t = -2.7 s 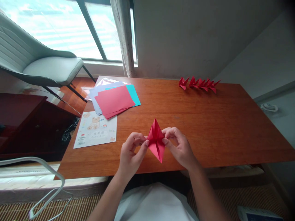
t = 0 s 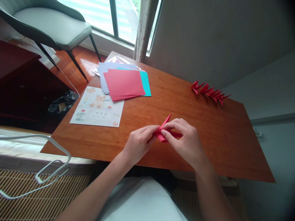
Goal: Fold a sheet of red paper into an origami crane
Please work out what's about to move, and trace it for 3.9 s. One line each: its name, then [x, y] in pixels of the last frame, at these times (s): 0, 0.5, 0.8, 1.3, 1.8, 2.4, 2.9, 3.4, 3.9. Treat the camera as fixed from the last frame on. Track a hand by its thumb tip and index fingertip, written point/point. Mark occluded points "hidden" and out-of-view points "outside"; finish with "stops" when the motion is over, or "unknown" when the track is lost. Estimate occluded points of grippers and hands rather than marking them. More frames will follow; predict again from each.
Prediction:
red origami crane: [163, 132] [162, 132] [164, 131] [166, 131] [168, 132] [170, 153] [171, 160] [171, 161] [167, 133]
left hand: [158, 135]/[162, 129] [155, 133]/[159, 127] [158, 136]/[160, 129] [158, 137]/[165, 135] [158, 137]/[164, 136] [161, 148]/[167, 148] [162, 154]/[167, 155] [161, 155]/[167, 155] [157, 140]/[165, 138]
right hand: [164, 131]/[163, 132] [163, 131]/[162, 132] [166, 129]/[164, 130] [166, 130]/[165, 130] [165, 132]/[163, 133] [172, 141]/[167, 143] [170, 141]/[167, 147] [169, 142]/[170, 150] [170, 133]/[169, 135]

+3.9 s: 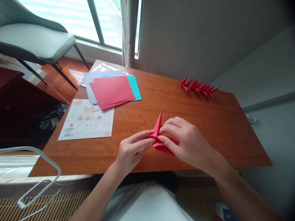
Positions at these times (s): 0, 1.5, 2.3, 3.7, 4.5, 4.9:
red origami crane: [159, 136] [157, 129] [161, 140] [153, 133] [149, 127] [152, 135]
left hand: [150, 144]/[157, 142] [148, 143]/[155, 139] [148, 141]/[156, 139] [150, 141]/[145, 121] [148, 136]/[147, 129] [153, 144]/[148, 134]
right hand: [161, 136]/[161, 138] [159, 134]/[158, 137] [159, 134]/[158, 131] [165, 137]/[160, 136] [159, 136]/[157, 125] [157, 135]/[156, 136]

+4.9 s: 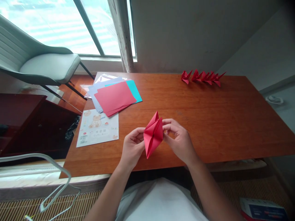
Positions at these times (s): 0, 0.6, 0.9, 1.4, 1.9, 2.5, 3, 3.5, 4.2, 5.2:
red origami crane: [153, 133] [156, 134] [158, 135] [158, 134] [158, 133] [158, 134] [158, 137] [157, 134] [157, 138] [153, 140]
left hand: [156, 142]/[150, 133] [154, 141]/[151, 133] [154, 142]/[155, 134] [155, 142]/[154, 135] [156, 140]/[154, 136] [156, 143]/[154, 136] [155, 143]/[157, 135] [155, 140]/[154, 137] [154, 142]/[157, 138] [154, 141]/[155, 142]
right hand: [159, 133]/[158, 134] [158, 135]/[154, 133] [159, 136]/[155, 132] [159, 138]/[153, 132] [159, 140]/[153, 136] [160, 139]/[157, 141] [158, 141]/[157, 141] [161, 139]/[161, 142] [165, 138]/[162, 137] [153, 139]/[155, 143]

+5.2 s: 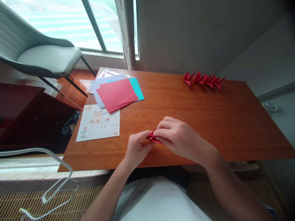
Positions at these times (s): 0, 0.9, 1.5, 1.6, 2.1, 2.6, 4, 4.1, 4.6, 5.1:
red origami crane: [154, 138] [156, 131] [160, 131] [161, 131] [165, 134] [164, 133] [166, 133] [161, 129] [174, 122] [169, 138]
left hand: [155, 139]/[156, 140] [155, 135]/[154, 136] [157, 133]/[157, 134] [159, 135]/[159, 135] [166, 136]/[164, 139] [171, 138]/[168, 142] [169, 138]/[167, 144] [166, 135]/[164, 141] [166, 136]/[166, 140] [173, 144]/[169, 150]
right hand: [155, 137]/[156, 141] [173, 120]/[172, 122] [159, 129]/[161, 132] [160, 129]/[163, 133] [163, 122]/[168, 131] [160, 119]/[164, 130] [182, 107]/[176, 114] [172, 118]/[168, 122] [175, 117]/[177, 124] [185, 106]/[183, 112]

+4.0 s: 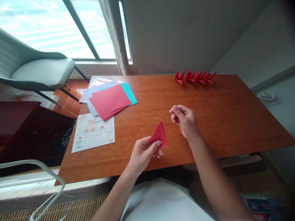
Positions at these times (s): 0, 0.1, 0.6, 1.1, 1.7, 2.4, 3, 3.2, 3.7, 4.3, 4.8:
red origami crane: [159, 136] [154, 132] [166, 124] [163, 140] [162, 138] [162, 129] [158, 123] [157, 121] [154, 121] [151, 121] [151, 120]
left hand: [163, 140]/[162, 146] [160, 137]/[159, 143] [160, 138]/[161, 142] [167, 146]/[164, 152] [166, 142]/[163, 149] [164, 134]/[164, 140] [155, 130]/[154, 128] [154, 130]/[152, 128] [152, 130]/[152, 128] [150, 130]/[150, 128] [154, 132]/[154, 127]
right hand: [172, 108]/[169, 115] [164, 120]/[161, 124] [166, 119]/[169, 126] [175, 106]/[175, 112] [169, 109]/[170, 116] [162, 121]/[164, 129] [164, 121]/[164, 122] [161, 124]/[162, 125] [162, 124]/[159, 121] [156, 128]/[154, 125] [154, 130]/[152, 124]

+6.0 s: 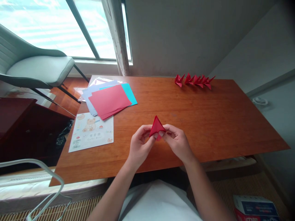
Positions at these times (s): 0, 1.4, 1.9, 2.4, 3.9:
left hand: [158, 134]/[155, 130] [162, 137]/[160, 139] [161, 137]/[162, 132] [163, 137]/[163, 136] [161, 134]/[162, 135]
right hand: [159, 132]/[155, 131] [160, 117]/[158, 122] [162, 115]/[159, 118] [166, 114]/[163, 117] [163, 127]/[160, 119]

